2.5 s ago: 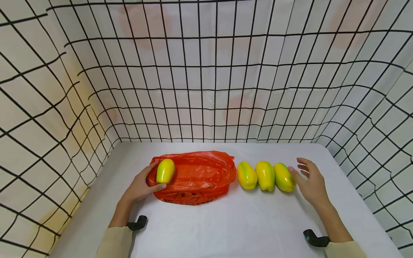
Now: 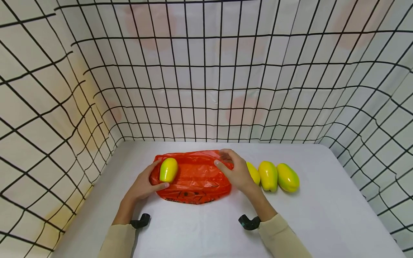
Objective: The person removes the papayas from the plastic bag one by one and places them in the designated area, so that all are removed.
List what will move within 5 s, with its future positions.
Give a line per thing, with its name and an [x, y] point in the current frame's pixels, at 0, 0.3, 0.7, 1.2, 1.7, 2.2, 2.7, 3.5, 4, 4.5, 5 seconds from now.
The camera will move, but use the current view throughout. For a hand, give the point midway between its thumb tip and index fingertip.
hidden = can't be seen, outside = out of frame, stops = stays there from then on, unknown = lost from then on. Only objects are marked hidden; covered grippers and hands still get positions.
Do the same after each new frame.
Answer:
yellow-green papaya: [168, 171] [168, 171] [168, 171] [168, 171] [168, 171] [169, 169] [168, 170] [178, 169] [190, 166] [204, 165] [217, 163]
right hand: [219, 157] [210, 160] [202, 162] [188, 166] [176, 169] [171, 168] [170, 167] [179, 167] [191, 164] [206, 162] [219, 160]

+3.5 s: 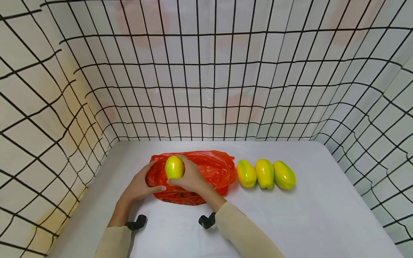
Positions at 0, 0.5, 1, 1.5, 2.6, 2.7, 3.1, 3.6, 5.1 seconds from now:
yellow-green papaya: [174, 168] [186, 166] [200, 164] [213, 162] [252, 159] [258, 158] [274, 160] [294, 162] [302, 175]
right hand: [175, 167] [187, 163] [202, 161] [215, 159] [255, 155] [260, 155] [276, 156] [296, 157] [304, 169]

